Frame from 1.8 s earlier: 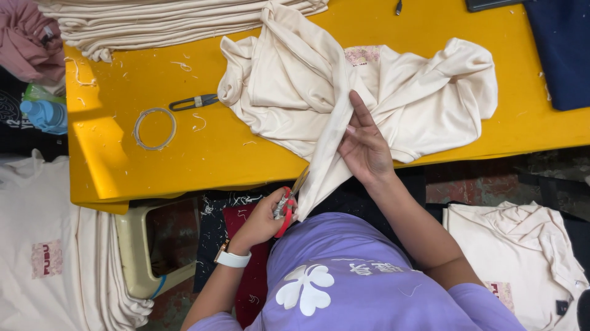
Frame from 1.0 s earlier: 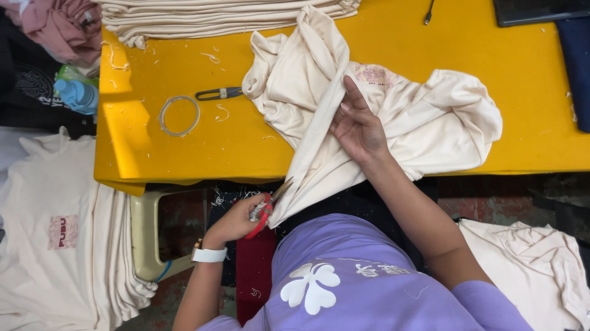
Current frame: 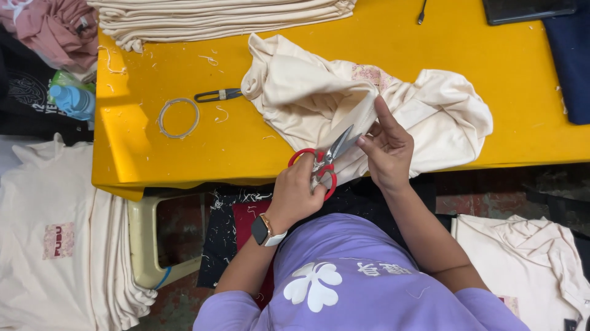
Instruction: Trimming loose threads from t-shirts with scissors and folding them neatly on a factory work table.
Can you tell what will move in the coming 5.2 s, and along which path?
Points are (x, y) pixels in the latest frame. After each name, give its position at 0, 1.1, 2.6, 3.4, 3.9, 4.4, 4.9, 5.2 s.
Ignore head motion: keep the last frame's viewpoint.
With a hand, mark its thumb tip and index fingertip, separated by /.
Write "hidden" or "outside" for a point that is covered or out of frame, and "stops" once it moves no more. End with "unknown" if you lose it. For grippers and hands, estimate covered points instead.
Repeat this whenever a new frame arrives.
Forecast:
red-handled scissors: (324, 161) (338, 162) (351, 164) (351, 166) (358, 164) stops
left hand: (317, 186)/(317, 165) (329, 186)/(330, 165) (340, 190)/(342, 168) (342, 189)/(343, 170) (349, 188)/(351, 170) (351, 187)/(352, 167) (352, 185)/(352, 163) (350, 186)/(355, 169)
right hand: (355, 140)/(381, 100) (360, 144)/(384, 109) (371, 148)/(388, 119) (380, 144)/(397, 117) (377, 147)/(400, 112) (379, 147)/(401, 110) (379, 147)/(403, 110) (390, 144)/(406, 117)

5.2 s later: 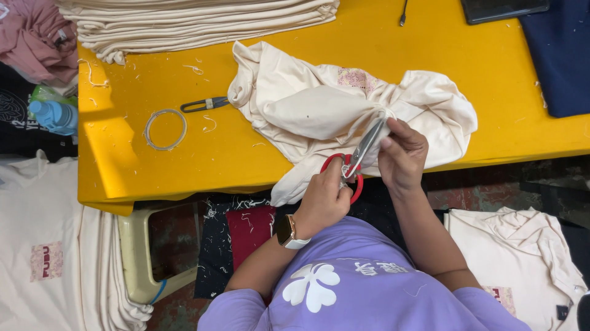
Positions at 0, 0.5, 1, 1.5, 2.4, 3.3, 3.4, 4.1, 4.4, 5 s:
red-handled scissors: (352, 165) (354, 162) (355, 160) (323, 143) (352, 153) (353, 182) (352, 184) (360, 177) stops
left hand: (342, 190)/(346, 172) (346, 186)/(348, 164) (349, 184)/(350, 162) (343, 159)/(324, 139) (361, 171)/(358, 148) (346, 202)/(347, 187) (346, 205)/(347, 190) (352, 198)/(354, 181) stops
right hand: (380, 145)/(394, 118) (375, 148)/(397, 112) (370, 152)/(397, 111) (374, 152)/(390, 110) (388, 160)/(391, 139) (383, 162)/(409, 128) (387, 161)/(414, 126) (383, 164)/(406, 134) (385, 162)/(406, 132) (389, 159)/(409, 133)

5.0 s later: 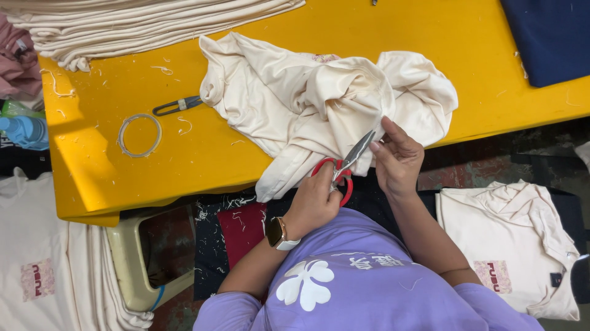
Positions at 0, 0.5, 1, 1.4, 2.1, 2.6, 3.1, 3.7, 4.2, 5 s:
red-handled scissors: (341, 171) (344, 169) (343, 165) (345, 165) (349, 163) (347, 163) (334, 159) (331, 166) (341, 169) (342, 167)
left hand: (334, 192)/(336, 176) (337, 191)/(339, 175) (335, 190)/(337, 170) (339, 190)/(339, 170) (344, 187)/(345, 166) (341, 189)/(341, 168) (335, 184)/(336, 160) (332, 190)/(331, 170) (334, 193)/(334, 173) (334, 192)/(336, 173)
right hand: (371, 147)/(388, 118) (370, 146)/(385, 117) (367, 147)/(386, 113) (367, 147)/(385, 115) (369, 150)/(389, 118) (365, 151)/(390, 114) (377, 144)/(387, 115) (370, 150)/(371, 122) (366, 150)/(386, 115) (366, 148)/(387, 115)

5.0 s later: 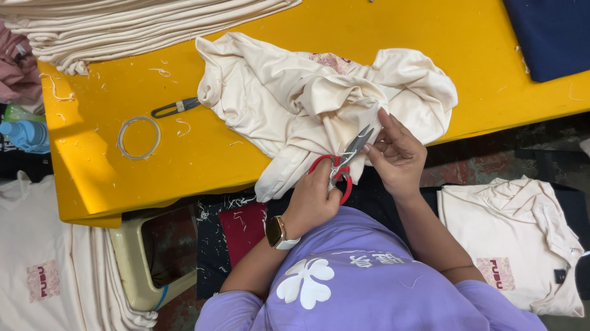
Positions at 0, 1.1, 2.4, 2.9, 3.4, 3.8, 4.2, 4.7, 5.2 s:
cream t-shirt: (323, 104) (325, 104) (315, 110) (350, 29) (348, 75) (352, 74) (347, 67) (345, 71) (345, 72)
red-handled scissors: (340, 165) (322, 148) hidden (152, 89) (303, 149) (297, 147) (338, 128) (323, 151) (334, 148)
left hand: (333, 191)/(335, 172) (325, 168)/(322, 151) unknown
right hand: (364, 146)/(384, 113) (360, 150)/(397, 101) (334, 156)/(320, 155) outside (352, 139)/(358, 140) (369, 134)/(378, 129) (378, 116)/(392, 81) (370, 123)/(395, 83) (366, 128)/(394, 89)

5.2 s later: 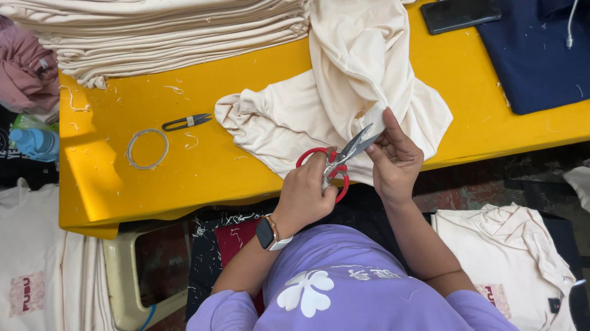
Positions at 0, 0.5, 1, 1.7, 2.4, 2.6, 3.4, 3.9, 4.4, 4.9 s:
red-handled scissors: (334, 165) (336, 165) (319, 143) (334, 138) (326, 154) (310, 142) (309, 162) (303, 175) (300, 185) (308, 185)
left hand: (327, 187)/(330, 160) (327, 189)/(333, 168) (341, 152)/(329, 136) (347, 146)/(338, 135) (335, 158)/(331, 148) (327, 146)/(318, 137) (325, 168)/(311, 161) (316, 181)/(305, 176) (311, 191)/(304, 184) (311, 202)/(306, 183)
right hand: (364, 147)/(389, 114) (363, 145)/(387, 112) (361, 146)/(381, 115) (359, 150)/(375, 122) (345, 158)/(363, 123) (343, 160)/(361, 123) (336, 163)/(343, 127) (338, 160)/(349, 124) (335, 158)/(344, 131) (343, 161)/(359, 128)

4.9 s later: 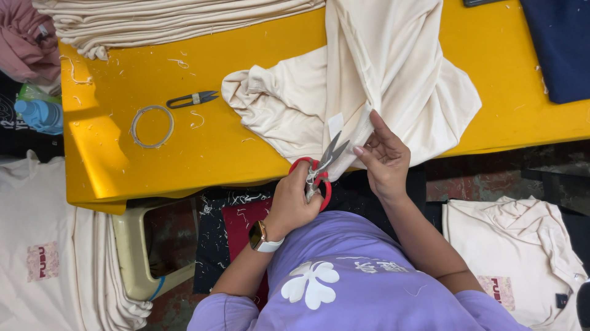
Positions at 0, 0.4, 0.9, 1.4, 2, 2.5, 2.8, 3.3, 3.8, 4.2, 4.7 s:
cream t-shirt: (369, 90) (368, 87) (370, 91) (371, 79) (360, 98) (359, 96) stops
red-handled scissors: (317, 174) (324, 134) (358, 0) (275, 44) (181, 95) (154, 129) (305, 131) (341, 127) (316, 107) (353, 130) (350, 141)
thin tape roll: (152, 127) (152, 127) (152, 127) (152, 127) (152, 127) (147, 125) (339, 134) (354, 126) (373, 108) (357, 114) (362, 119)
left hand: (319, 192)/(315, 172) (328, 142)/(322, 123) (346, 9)/outside unknown
right hand: (356, 150)/(375, 115) (373, 138)/(386, 112) (398, 160)/(394, 143) (512, 111)/(505, 114) (405, 159)/(405, 160) (386, 154)/(383, 155) (344, 155)/(348, 127) (343, 152)/(356, 115) (377, 122)/(385, 115) (372, 131)/(377, 122) (378, 123)/(370, 127)

